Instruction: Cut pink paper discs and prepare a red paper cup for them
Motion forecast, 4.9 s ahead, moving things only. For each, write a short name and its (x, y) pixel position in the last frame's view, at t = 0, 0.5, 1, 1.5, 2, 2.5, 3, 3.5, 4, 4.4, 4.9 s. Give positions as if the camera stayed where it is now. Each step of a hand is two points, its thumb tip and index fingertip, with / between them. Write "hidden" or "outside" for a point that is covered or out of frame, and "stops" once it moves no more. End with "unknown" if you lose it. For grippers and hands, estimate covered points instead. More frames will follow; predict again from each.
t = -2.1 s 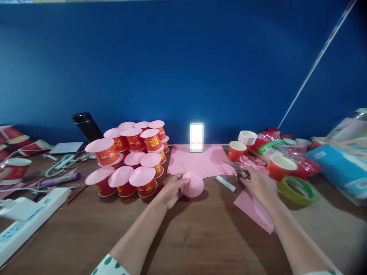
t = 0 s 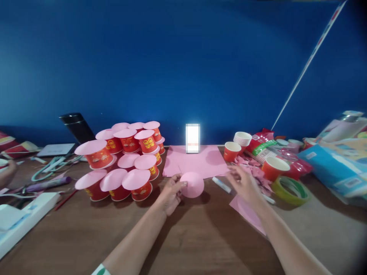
pink paper disc: (192, 185) (197, 188) (199, 191) (200, 189) (200, 187) (201, 184) (197, 188) (196, 186) (195, 186) stops
red paper cup: (232, 152) (232, 152) (232, 152) (232, 152) (232, 152) (232, 152) (232, 152) (232, 152) (232, 152) (230, 151) (224, 164)
left hand: (188, 182)/(185, 176) (195, 185)/(193, 178) (198, 188)/(196, 181) (197, 187)/(196, 181) (196, 186)/(194, 181) (196, 186)/(194, 182) (194, 184)/(194, 178) (193, 184)/(195, 177) (192, 183)/(194, 177) (191, 184)/(193, 177) (188, 182)/(190, 176)
right hand: (228, 173)/(227, 168) (204, 187)/(202, 176) (204, 189)/(203, 176) (204, 187)/(203, 175) (206, 186)/(204, 173) (206, 187)/(204, 172) (204, 191)/(201, 172) (207, 185)/(203, 172) (222, 178)/(219, 171) (233, 156)/(231, 145) (235, 170)/(230, 170)

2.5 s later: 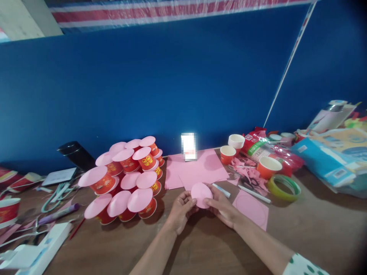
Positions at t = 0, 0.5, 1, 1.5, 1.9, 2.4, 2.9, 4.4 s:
pink paper disc: (201, 196) (198, 200) (197, 199) (196, 198) (196, 199) (194, 197) (190, 190) (206, 168)
red paper cup: (227, 156) (227, 156) (227, 156) (227, 156) (226, 155) (222, 172) (215, 217) (215, 219)
left hand: (197, 199)/(194, 195) (194, 199)/(194, 190) (194, 199)/(195, 190) (193, 198)/(194, 190) (192, 198)/(193, 190) (189, 196)/(190, 189) (184, 193)/(182, 188) (186, 192)/(185, 187)
right hand: (205, 200)/(203, 184) (204, 205)/(201, 184) (206, 199)/(202, 184) (220, 189)/(216, 182) (229, 162)/(226, 152) (230, 180)/(226, 180) (224, 233)/(215, 217) (210, 163)/(208, 160)

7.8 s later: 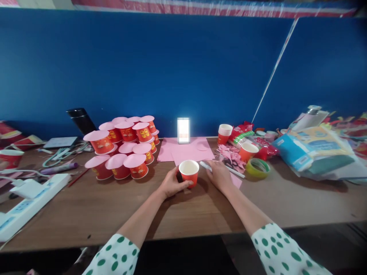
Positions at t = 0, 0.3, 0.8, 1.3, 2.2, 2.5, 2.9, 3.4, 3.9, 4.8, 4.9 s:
red paper cup: (189, 173) (178, 163) (174, 161) (171, 161) (173, 161) (182, 166) (185, 166) (184, 167) (177, 162) stops
white glue stick: (206, 166) (207, 165) (212, 159) (210, 164) (212, 166) stops
left hand: (192, 182)/(189, 167) (182, 169)/(177, 161) (175, 164)/(171, 159) (169, 160)/(171, 159) (171, 162)/(168, 157) (180, 170)/(176, 159) (183, 175)/(177, 158) (186, 174)/(181, 159) (170, 159)/(179, 159) (170, 159)/(175, 157) (170, 159)/(176, 157)
right hand: (209, 169)/(206, 162) (210, 167)/(208, 164) (212, 163)/(212, 159) (210, 165)/(209, 162) (213, 167)/(214, 162) (196, 178)/(199, 160) (190, 173)/(193, 160) (190, 166)/(191, 152) (187, 171)/(185, 159) (186, 173)/(183, 158) (186, 173)/(183, 158)

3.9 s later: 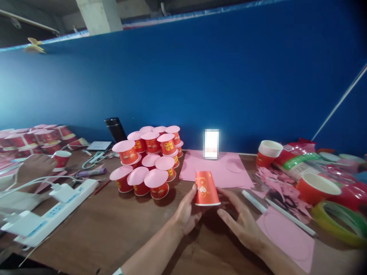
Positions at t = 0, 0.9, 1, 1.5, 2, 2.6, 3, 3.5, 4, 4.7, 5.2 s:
white glue stick: (255, 202) (255, 202) (255, 202) (255, 202) (255, 202) (255, 202) (255, 202) (250, 198) (265, 191) stops
white marker pen: (290, 217) (290, 217) (290, 217) (290, 217) (290, 217) (280, 209) (283, 204) hidden hidden (226, 195) (229, 195)
right hand: (221, 208)/(218, 188) (219, 211)/(216, 187) (219, 211)/(215, 187) (217, 213)/(213, 189) (219, 210)/(218, 186) (295, 214)/(292, 219) (297, 211)/(289, 209) (257, 205)/(254, 200) (267, 196)/(267, 191) (221, 198)/(219, 190) (227, 199)/(221, 187)

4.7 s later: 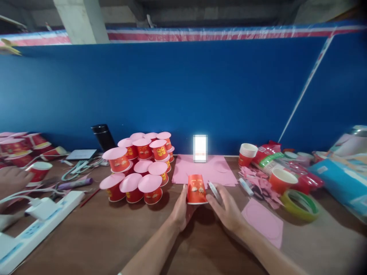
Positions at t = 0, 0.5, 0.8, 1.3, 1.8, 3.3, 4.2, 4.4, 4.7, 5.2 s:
white marker pen: (216, 192) (217, 192) (220, 191) (221, 197) (217, 198) (213, 196) stops
left hand: (189, 185)/(199, 186) (192, 186)/(198, 185) (191, 186)/(197, 186) (195, 186)/(202, 187) (195, 182)/(202, 184) (194, 180)/(199, 180) unknown
right hand: (211, 194)/(209, 188) (216, 195)/(211, 186) (221, 198)/(218, 183) (225, 202)/(217, 187) (213, 205)/(212, 189) (210, 202)/(207, 186) stops

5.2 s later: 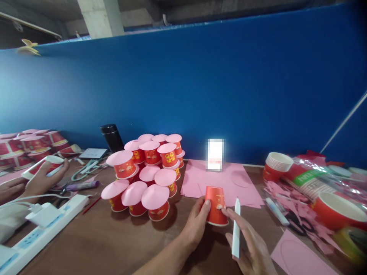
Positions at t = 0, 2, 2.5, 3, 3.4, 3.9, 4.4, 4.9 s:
white marker pen: (236, 228) hidden hidden (234, 217) (234, 218) (236, 221) (234, 225) (231, 224)

